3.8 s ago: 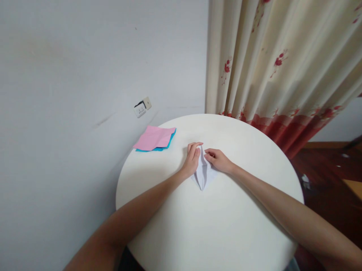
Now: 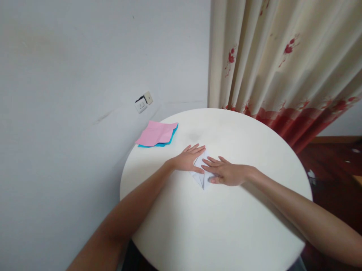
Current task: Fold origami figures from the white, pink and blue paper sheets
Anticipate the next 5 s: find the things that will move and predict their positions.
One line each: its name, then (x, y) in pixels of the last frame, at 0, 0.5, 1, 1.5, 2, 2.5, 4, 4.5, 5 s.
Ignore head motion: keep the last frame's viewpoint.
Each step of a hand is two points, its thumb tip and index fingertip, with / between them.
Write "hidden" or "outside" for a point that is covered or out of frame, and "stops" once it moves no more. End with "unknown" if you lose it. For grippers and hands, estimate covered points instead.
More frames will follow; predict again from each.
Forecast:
white folded origami paper: (204, 170) (207, 169) (205, 169) (205, 172) (207, 162) (204, 151) (199, 153) (202, 152) (205, 158)
right hand: (211, 184)/(201, 167) (212, 156)/(212, 153) (209, 168)/(212, 160) (209, 170)/(213, 165) (208, 158)/(213, 157) (209, 155)/(207, 154) (205, 164)/(207, 169) (205, 161)/(205, 162) (208, 153)/(210, 155)

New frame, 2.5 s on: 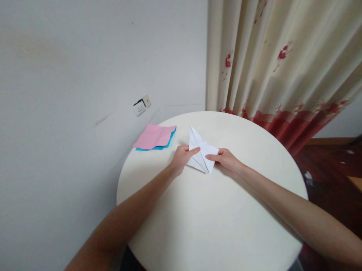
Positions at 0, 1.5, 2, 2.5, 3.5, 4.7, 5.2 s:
white folded origami paper: (202, 154) (197, 156) (200, 154) (203, 161) (203, 152) (203, 157) (201, 156)
left hand: (202, 148)/(201, 151) (173, 128)/(180, 131) (201, 151)/(202, 149) (207, 158)/(207, 156) (199, 148)/(200, 157) (196, 144)/(200, 148) (202, 152)/(203, 151)
right hand: (207, 157)/(205, 156) (203, 167)/(205, 172) (203, 164)/(203, 165) (206, 155)/(208, 158) (205, 159)/(203, 153) (203, 163)/(202, 158) (203, 163)/(203, 161)

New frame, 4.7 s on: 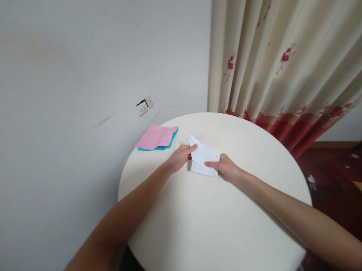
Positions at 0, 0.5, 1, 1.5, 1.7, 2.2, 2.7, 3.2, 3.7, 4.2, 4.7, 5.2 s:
white folded origami paper: (204, 158) (203, 157) (194, 146) (200, 150) (201, 150) (204, 149) (205, 155) (206, 159) (205, 161) stops
left hand: (198, 146)/(201, 149) (203, 153)/(204, 152) (193, 142)/(192, 141) (198, 148)/(199, 145) (195, 143)/(197, 144) (181, 136)/(183, 138) (181, 141)/(180, 135) (204, 170)/(209, 158) (198, 174)/(205, 158) (197, 172)/(205, 159) (195, 170)/(202, 157) (196, 168)/(202, 158)
right hand: (205, 165)/(203, 160) (204, 164)/(204, 163) (207, 157)/(209, 163) (205, 159)/(204, 158) (207, 160)/(206, 159) (212, 156)/(212, 157) (209, 163)/(212, 162) (217, 160)/(209, 158) (216, 167)/(209, 157) (215, 165)/(209, 157) (214, 164)/(210, 158) (215, 160)/(212, 158)

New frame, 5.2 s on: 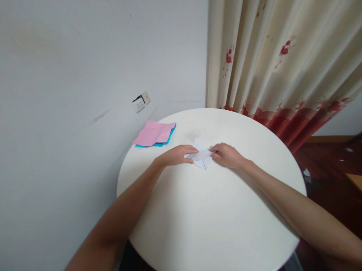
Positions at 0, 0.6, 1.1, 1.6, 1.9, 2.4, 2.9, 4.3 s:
left hand: (194, 163)/(200, 153) (196, 150)/(190, 157) (199, 148)/(192, 156) (195, 147)/(195, 134) (196, 149)/(196, 135) (198, 153)/(204, 148) (198, 158)/(204, 148) (199, 156)/(202, 146)
right hand: (212, 155)/(210, 153) (211, 150)/(213, 155) (210, 149)/(215, 156) (209, 148)/(205, 148) (207, 152)/(206, 147) (205, 157)/(203, 153) (207, 158)/(201, 156) (208, 157)/(204, 147)

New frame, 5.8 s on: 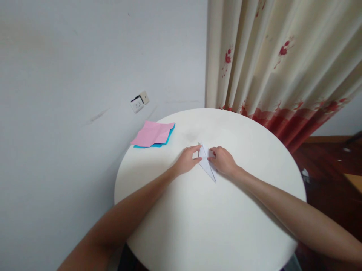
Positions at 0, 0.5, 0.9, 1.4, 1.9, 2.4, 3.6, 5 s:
white folded origami paper: (206, 162) (202, 157) (204, 160) (204, 168) (206, 171) (208, 175) (205, 158) (204, 160)
left hand: (201, 158)/(202, 147) (202, 150)/(202, 144) (202, 149)/(207, 144) (209, 153)/(209, 156) (210, 157)/(208, 163) (210, 159)/(208, 166) (199, 144)/(205, 145) (202, 147)/(207, 148)
right hand: (210, 156)/(210, 154) (208, 150)/(207, 152) (210, 145)/(208, 143) (206, 149)/(208, 151) (206, 149)/(206, 153) (204, 152)/(208, 156) (203, 153)/(206, 161) (201, 157)/(205, 163)

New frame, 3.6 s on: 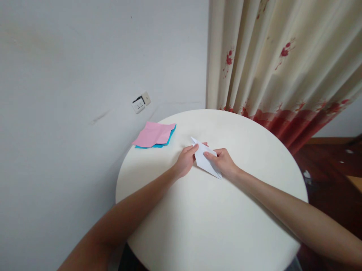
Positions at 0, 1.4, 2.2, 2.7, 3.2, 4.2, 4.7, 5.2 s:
left hand: (200, 145)/(206, 146) (203, 147)/(209, 149) (202, 146)/(206, 145) (203, 146)/(209, 148) (203, 148)/(207, 145) (191, 139)/(202, 138) (194, 140)/(204, 138) (204, 150)/(208, 146)
right hand: (205, 153)/(207, 162) (203, 158)/(206, 164) (203, 156)/(206, 162) (203, 156)/(206, 162) (207, 148)/(209, 162) (202, 160)/(207, 167) (201, 160)/(209, 167) (204, 155)/(207, 162)

